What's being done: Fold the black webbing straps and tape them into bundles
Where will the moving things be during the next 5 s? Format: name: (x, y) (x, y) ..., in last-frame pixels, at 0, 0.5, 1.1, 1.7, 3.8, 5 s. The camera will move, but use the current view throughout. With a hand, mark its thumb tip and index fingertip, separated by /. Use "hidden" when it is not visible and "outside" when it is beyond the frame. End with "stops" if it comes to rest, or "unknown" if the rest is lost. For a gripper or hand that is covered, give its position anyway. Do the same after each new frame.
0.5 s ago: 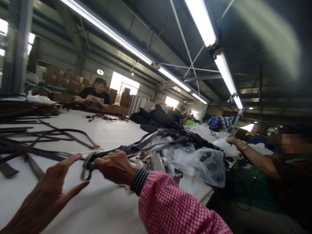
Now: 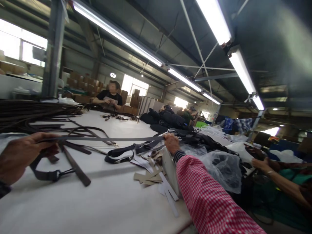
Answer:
black webbing strap with hooks: (105, 139) (114, 153) (126, 164) (138, 151) (138, 206) (118, 207)
left hand: (57, 134)/(56, 138) (42, 154)/(45, 154) (125, 171)/(126, 157) (138, 191)/(131, 197) (72, 196)/(65, 203) (73, 193)/(62, 195)
right hand: (165, 140)/(162, 140) (160, 110)/(160, 116) (116, 140)/(121, 141) (155, 135)/(157, 137) (198, 218)/(197, 217) (151, 216)/(153, 217)

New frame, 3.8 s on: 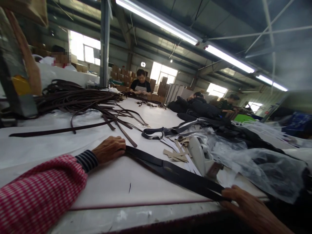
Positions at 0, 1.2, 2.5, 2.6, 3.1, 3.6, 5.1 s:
black webbing strap with hooks: (168, 170) (155, 166) (154, 166) (155, 164) (159, 165) (158, 161) (145, 155)
right hand: (225, 201)/(223, 199) (179, 181)/(180, 182) (180, 180)/(173, 180) (181, 178)/(174, 175) (190, 180)/(183, 182) (191, 180)/(184, 176) (168, 173)/(169, 175)

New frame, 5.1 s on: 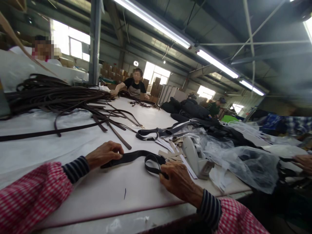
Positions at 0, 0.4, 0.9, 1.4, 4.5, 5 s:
black webbing strap with hooks: (140, 157) (146, 169) (137, 174) (139, 172) hidden (154, 153)
white paper strip: hidden hidden hidden hidden (220, 163) (244, 145)
left hand: (122, 156)/(122, 158) (134, 167)/(134, 169) (136, 170)/(136, 167) (132, 159)/(135, 161) unknown
right hand: (164, 174)/(165, 177) (135, 175)/(134, 167) (136, 167)/(139, 165) (140, 175)/(141, 160) (224, 171)/(227, 166) (241, 148)/(242, 152)

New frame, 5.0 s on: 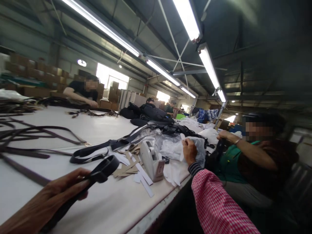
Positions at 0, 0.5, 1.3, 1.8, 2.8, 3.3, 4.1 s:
black webbing strap with hooks: (90, 181) (79, 185) (72, 180) (74, 180) (78, 190) (77, 189) (81, 194)
white paper strip: (183, 138) (163, 150) (72, 206) (87, 176) (84, 190) (80, 188) (79, 198)
left hand: (90, 176)/(93, 176) (88, 172)/(87, 173) (81, 177)/(76, 179) (80, 183)/(79, 184) (74, 191)/(84, 178) (74, 189)/(82, 179) (79, 195)/(78, 184)
right hand: (182, 141)/(183, 145) (92, 180)/(94, 186) (63, 233)/(62, 192) (75, 182)/(77, 185) (72, 180)/(81, 183) (70, 188)/(79, 183) (77, 186)/(81, 190)

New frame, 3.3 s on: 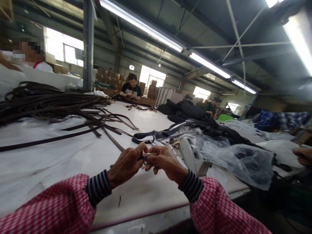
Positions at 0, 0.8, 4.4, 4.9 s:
black webbing strap with hooks: (154, 134) (154, 134) (161, 128) (125, 124)
left hand: (142, 159)/(146, 154) (146, 164)/(145, 157) unknown
right hand: (144, 157)/(145, 156) (145, 158)/(147, 161) (167, 118)/(164, 118) (144, 133)/(144, 133)

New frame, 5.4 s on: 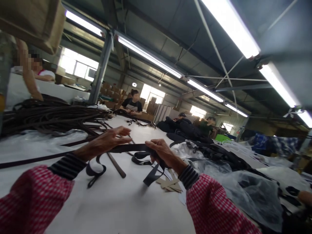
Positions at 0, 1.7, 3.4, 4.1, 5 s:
black webbing strap with hooks: (128, 148) (156, 132) (144, 206) (131, 193) (127, 191)
left hand: (133, 141)/(131, 134) (181, 94)/(172, 97) (126, 168)/(125, 159) (162, 205)/(160, 208) (161, 205)/(158, 208)
right hand: (145, 142)/(148, 152) (168, 107)/(168, 102) (175, 215)/(177, 225) (191, 221)/(184, 219) (179, 218)/(180, 205)

